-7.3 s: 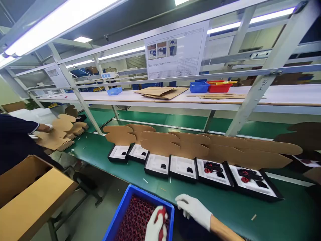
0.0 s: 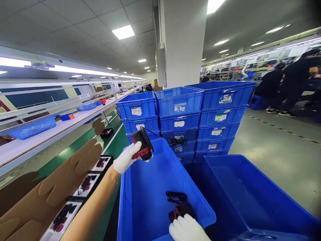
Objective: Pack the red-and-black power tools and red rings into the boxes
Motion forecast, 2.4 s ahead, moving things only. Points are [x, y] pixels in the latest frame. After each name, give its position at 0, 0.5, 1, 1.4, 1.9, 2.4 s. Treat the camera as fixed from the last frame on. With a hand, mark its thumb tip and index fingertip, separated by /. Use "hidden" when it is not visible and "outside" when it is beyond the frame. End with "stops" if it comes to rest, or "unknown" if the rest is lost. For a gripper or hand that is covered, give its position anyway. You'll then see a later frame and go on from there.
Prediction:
red-and-black power tool: [142, 145] [76, 185] outside outside outside outside
left hand: [140, 143]/[149, 151] [70, 184]/[89, 177] outside unknown
right hand: [173, 232]/[174, 229] [156, 200]/[150, 197] outside outside outside outside

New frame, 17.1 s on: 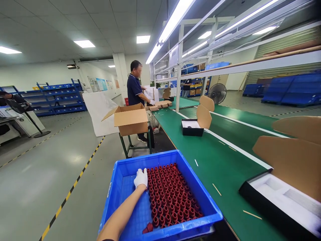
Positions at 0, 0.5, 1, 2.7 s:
bunch of red rings: hidden hidden outside [254, 207]
left hand: [146, 170]/[142, 172] [147, 171]/[144, 171] [206, 221]/outside [254, 203]/[262, 210]

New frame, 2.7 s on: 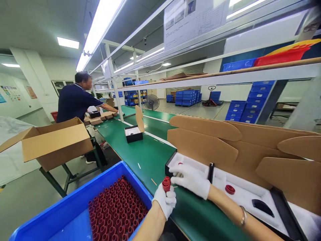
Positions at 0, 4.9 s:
bunch of red rings: [167, 184] [196, 186]
right hand: [172, 175]/[171, 173] [199, 190]/[201, 191]

